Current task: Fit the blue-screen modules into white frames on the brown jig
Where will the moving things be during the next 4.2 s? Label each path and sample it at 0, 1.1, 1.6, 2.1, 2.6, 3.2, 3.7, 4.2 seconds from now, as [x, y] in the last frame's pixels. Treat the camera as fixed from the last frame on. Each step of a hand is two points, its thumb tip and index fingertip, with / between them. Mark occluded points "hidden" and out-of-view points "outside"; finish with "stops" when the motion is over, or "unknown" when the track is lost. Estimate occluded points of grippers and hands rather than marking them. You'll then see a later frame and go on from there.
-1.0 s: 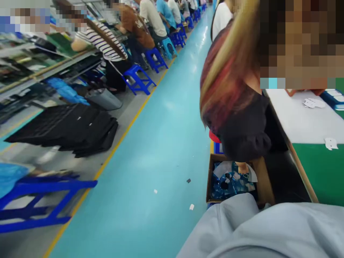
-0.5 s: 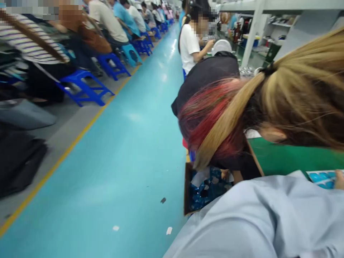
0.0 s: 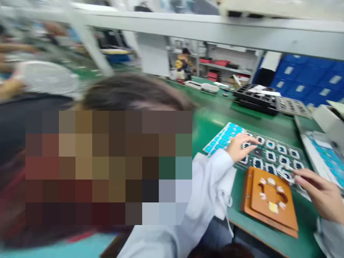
white plastic frame: [285, 172] [285, 186] [284, 185] [281, 182] [276, 187] [274, 189] [275, 190] [297, 193]
blue screen module: hidden [275, 192] [273, 193] [277, 192] [275, 189] [274, 189] [275, 190] [295, 192]
left hand: [258, 148]/[259, 146] [264, 181]/[276, 190] [270, 184]/[276, 185] [273, 190]/[276, 186] [275, 199]/[276, 177] [274, 202]/[273, 181] [278, 207]/[276, 182] [270, 185]/[273, 163]
right hand: [298, 179]/[294, 177] [294, 197]/[288, 189] [290, 195]/[290, 190] [286, 192]/[286, 178] [281, 197]/[282, 186] [277, 201]/[279, 191] [276, 201]/[281, 188] [305, 204]/[290, 182]

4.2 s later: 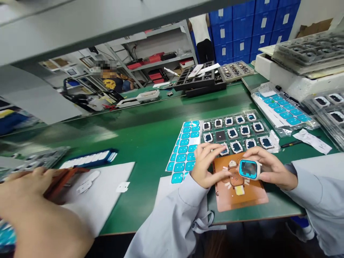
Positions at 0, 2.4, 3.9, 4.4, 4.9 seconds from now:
white plastic frame: [250, 169] hidden [220, 136] stops
blue screen module: [248, 169] hidden [220, 136] stops
left hand: [229, 173]/[226, 147] [195, 147]/[197, 144] [219, 168]/[225, 162] [227, 183]/[240, 185] [235, 196]/[237, 182]

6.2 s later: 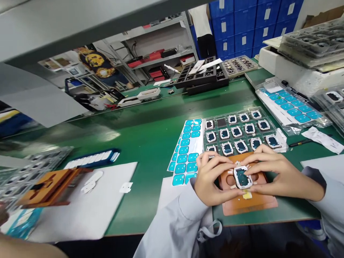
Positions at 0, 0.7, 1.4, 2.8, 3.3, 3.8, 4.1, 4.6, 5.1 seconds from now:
white plastic frame: [242, 177] [242, 178] [238, 173] [240, 166] [233, 124] [221, 117] [221, 118] [221, 120] [222, 122]
white plastic frame: [209, 125] [209, 125] [209, 125] [209, 125] [209, 125] [209, 125] [209, 125] [211, 122] [244, 125]
blue screen module: [242, 177] [242, 178] [238, 172] [239, 166] [233, 124] [221, 117] [221, 118] [221, 120] [222, 122]
left hand: [247, 195]/[237, 168] [245, 199]/[241, 167] [247, 184]/[235, 164] [245, 183]/[239, 160] [199, 157]/[190, 152] [201, 158]/[191, 154] [201, 159]/[191, 154] [201, 159]/[191, 152] [194, 154]/[195, 146]
right hand: [248, 186]/[244, 178] [247, 189]/[245, 179] [250, 177]/[244, 169] [251, 172]/[243, 165] [234, 123]/[233, 124] [219, 115]/[216, 114] [212, 127]/[209, 128] [212, 119]/[215, 115] [245, 130]/[243, 121]

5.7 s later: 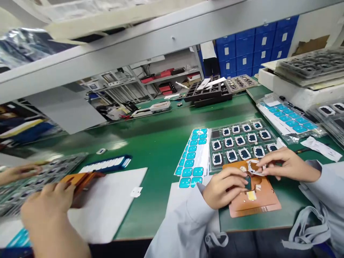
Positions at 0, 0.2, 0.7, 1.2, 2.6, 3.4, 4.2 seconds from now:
white plastic frame: [255, 168] [254, 171] [255, 169] [260, 172] [248, 180] [231, 170] hidden
blue screen module: [247, 183] [249, 184] [248, 185] [249, 183] [247, 181] [229, 171] hidden
left hand: [244, 191]/[246, 190] [249, 203]/[249, 194] [249, 204]/[249, 188] [249, 203]/[250, 187] [250, 203]/[245, 173] [232, 174]/[231, 165] [215, 137]/[209, 136]
right hand: [262, 173]/[255, 169] [262, 178]/[251, 173] [262, 179]/[256, 177] [267, 185]/[261, 173] [252, 189]/[252, 180] [256, 165]/[253, 163] [275, 143]/[276, 140]

